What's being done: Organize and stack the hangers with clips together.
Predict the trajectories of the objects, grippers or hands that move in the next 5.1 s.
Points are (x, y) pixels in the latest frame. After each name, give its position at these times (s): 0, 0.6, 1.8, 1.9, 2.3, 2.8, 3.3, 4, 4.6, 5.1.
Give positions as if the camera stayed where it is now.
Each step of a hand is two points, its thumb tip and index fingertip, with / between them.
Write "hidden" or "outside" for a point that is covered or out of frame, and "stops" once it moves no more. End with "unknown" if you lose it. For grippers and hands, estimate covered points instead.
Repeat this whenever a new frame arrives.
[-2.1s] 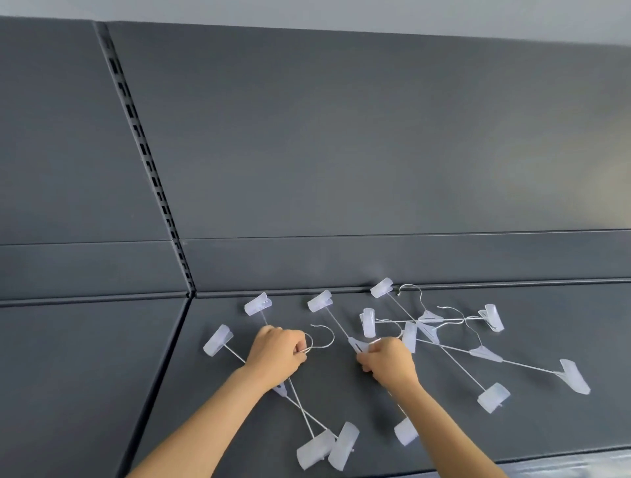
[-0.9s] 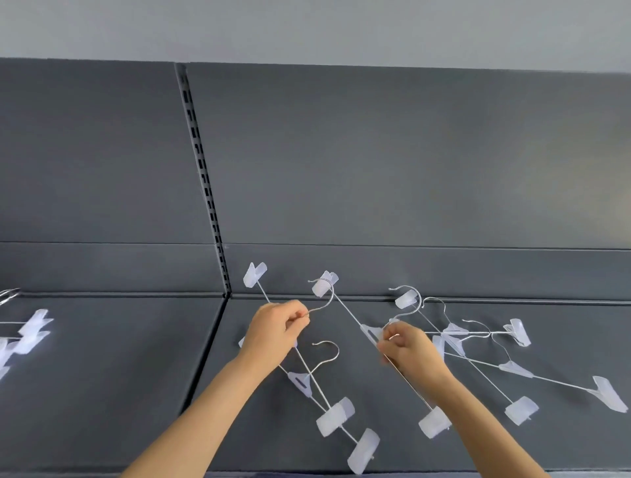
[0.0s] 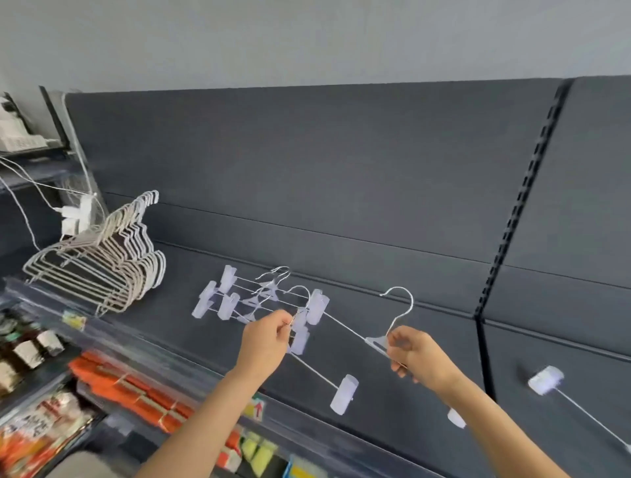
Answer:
white clip hanger: (280, 346) (195, 331) (200, 334) (205, 336) (215, 337) stops
white clip hanger: (380, 344) (270, 326) (231, 329) (231, 329) (237, 329) (240, 322) stops
left hand: (282, 327)/(292, 328) (201, 316)/(206, 318) (207, 317)/(213, 322) (212, 319)/(218, 323) (220, 327)/(228, 327) (219, 320)/(226, 325) (226, 321)/(231, 326) (280, 318)/(284, 309) (477, 388)/(474, 375) outside
right hand: (392, 351)/(389, 351) (279, 327)/(273, 328) (279, 334)/(282, 321) (283, 341)/(291, 327) (290, 341)/(293, 327) (294, 335)/(294, 327) (290, 329)/(295, 317) (347, 356)/(356, 336) (605, 459)/(602, 430) outside

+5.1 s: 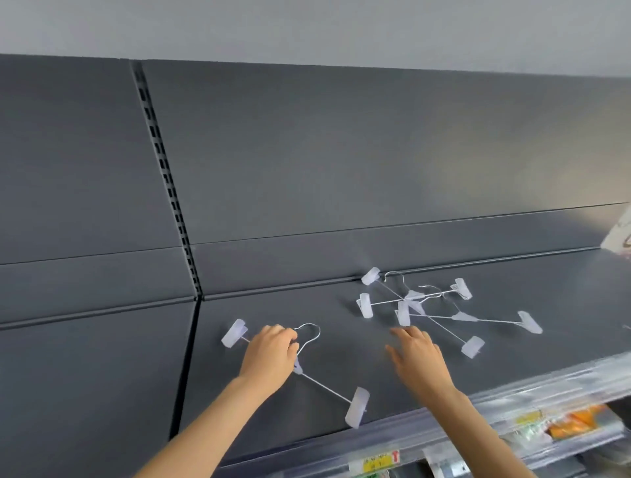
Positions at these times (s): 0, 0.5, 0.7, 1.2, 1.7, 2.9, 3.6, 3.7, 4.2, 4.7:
white clip hanger: (294, 367) (310, 356) (322, 342) (328, 338) (335, 337) (67, 394) (89, 381) (92, 382) (97, 366) (92, 376)
white clip hanger: (463, 317) (463, 317) (464, 317) (466, 321) (469, 323) (212, 329) (214, 326) (217, 324) (238, 314) (203, 330)
left hand: (292, 334)/(294, 332) (319, 323)/(328, 329) (340, 310)/(345, 315) (344, 306)/(350, 307) (351, 304)/(356, 303) (79, 351)/(95, 347) (131, 328)/(132, 323) (135, 330)/(137, 317) (138, 322)/(136, 316) (104, 334)/(124, 308)
right hand: (387, 341)/(390, 326) (439, 317)/(437, 313) (454, 304)/(460, 312) (461, 306)/(461, 311) (456, 322)/(481, 321) (193, 326)/(211, 320) (210, 321)/(218, 316) (214, 319)/(222, 315) (243, 296)/(241, 307) (203, 315)/(206, 324)

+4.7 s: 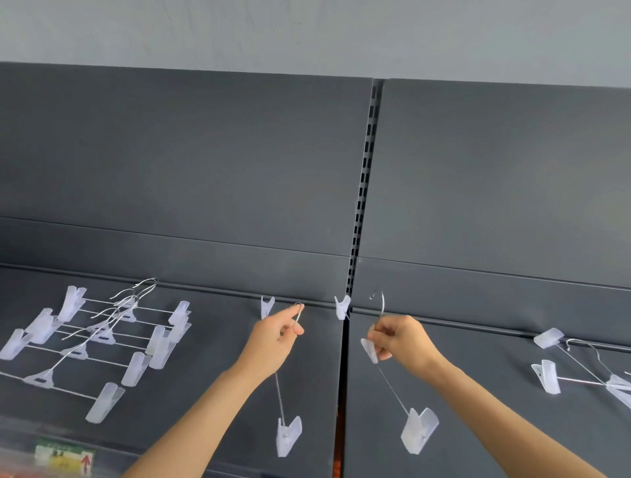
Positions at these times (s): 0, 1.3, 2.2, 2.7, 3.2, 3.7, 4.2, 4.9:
white clip hanger: (275, 363) (276, 363) (283, 349) stops
white clip hanger: (370, 350) (317, 331) (294, 328) stops
white clip hanger: (618, 382) (618, 382) (618, 382) (618, 382) (618, 382) (618, 382) (618, 382) (581, 381)
white clip hanger: (621, 395) (621, 395) (621, 395) (621, 395) (621, 395) (621, 395) (621, 395) outside
left hand: (287, 327)/(302, 306) (280, 364)/(274, 365) (277, 344)/(288, 337) (276, 340)/(284, 328) (343, 341)/(350, 330) (537, 395)/(530, 380) (585, 384)/(574, 384) (529, 368)/(533, 373)
right hand: (373, 335)/(375, 346) (331, 334)/(328, 340) (318, 332)/(311, 337) (325, 330)/(317, 336) (409, 358)/(412, 347) outside outside outside

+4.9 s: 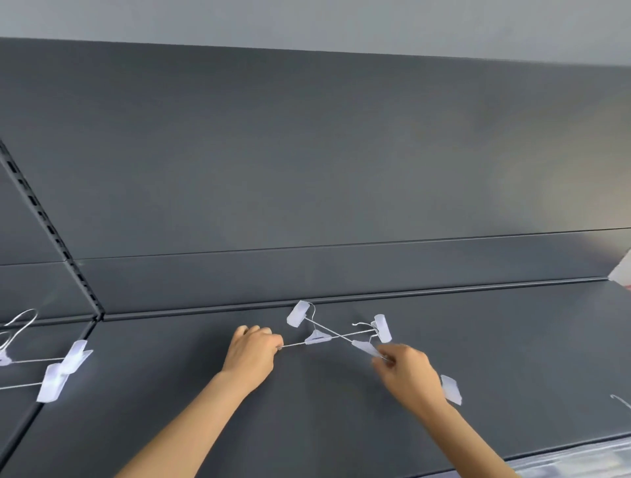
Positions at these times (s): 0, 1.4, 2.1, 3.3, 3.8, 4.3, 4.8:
white clip hanger: (317, 337) (255, 383) (12, 442) outside outside outside outside
white clip hanger: (367, 348) (370, 357) (209, 371) outside outside outside outside
left hand: (269, 337)/(280, 340) (246, 355)/(255, 364) (19, 407)/(20, 421) outside outside outside outside
right hand: (384, 359)/(390, 372) (384, 367)/(389, 388) (226, 377)/(237, 395) outside outside/(0, 406) outside (41, 414)/(39, 410)

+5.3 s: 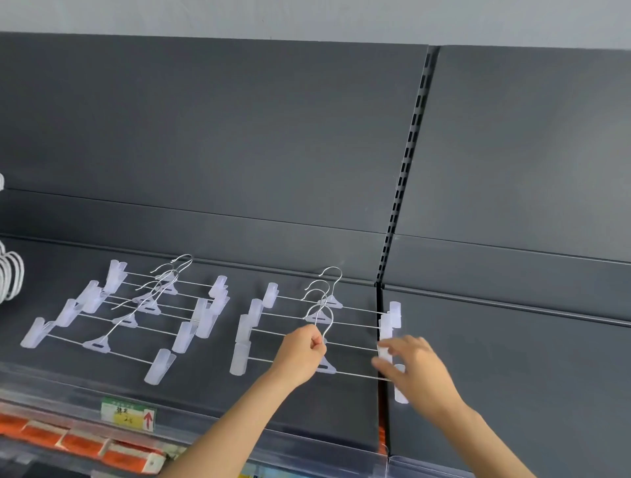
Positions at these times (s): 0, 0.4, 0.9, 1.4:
left hand: (317, 341)/(319, 350) (305, 360)/(305, 351) (298, 362)/(299, 360) (300, 355)/(303, 351)
right hand: (375, 355)/(376, 341) (366, 368)/(357, 372) (363, 368)/(354, 369) (377, 370)/(368, 353)

